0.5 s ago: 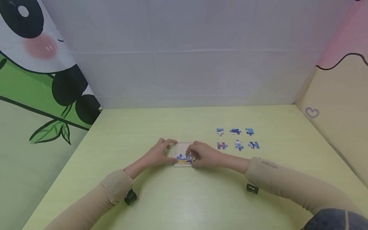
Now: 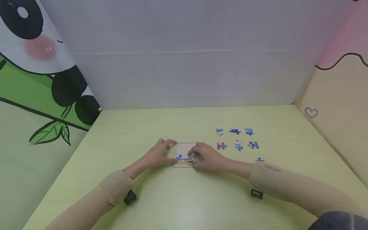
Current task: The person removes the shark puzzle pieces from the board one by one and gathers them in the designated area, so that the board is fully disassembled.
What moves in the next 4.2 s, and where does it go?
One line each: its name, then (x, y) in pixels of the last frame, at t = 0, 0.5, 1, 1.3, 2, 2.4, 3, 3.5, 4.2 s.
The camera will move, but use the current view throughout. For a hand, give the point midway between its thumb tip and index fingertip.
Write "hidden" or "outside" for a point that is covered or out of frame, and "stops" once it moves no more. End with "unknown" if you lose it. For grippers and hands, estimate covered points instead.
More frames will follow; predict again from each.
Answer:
blue, white and yellow edge puzzle piece: (190, 160) (205, 164) (222, 163) (232, 162) (245, 163) stops
right hand: (186, 160) (200, 164) (218, 163) (227, 163) (240, 163) (241, 164) (239, 164) (239, 165) (233, 161)

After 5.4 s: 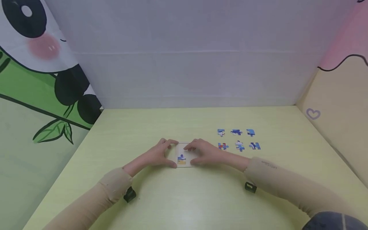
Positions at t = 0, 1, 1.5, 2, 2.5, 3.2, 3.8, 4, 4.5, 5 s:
blue and sandy yellow corner puzzle piece: (182, 160) (182, 160) (182, 160) (186, 161) (195, 165) (214, 167) (223, 166) (223, 166) (224, 166) hidden
right hand: (183, 155) (179, 159) (178, 160) (182, 160) (191, 164) (209, 166) (219, 165) stops

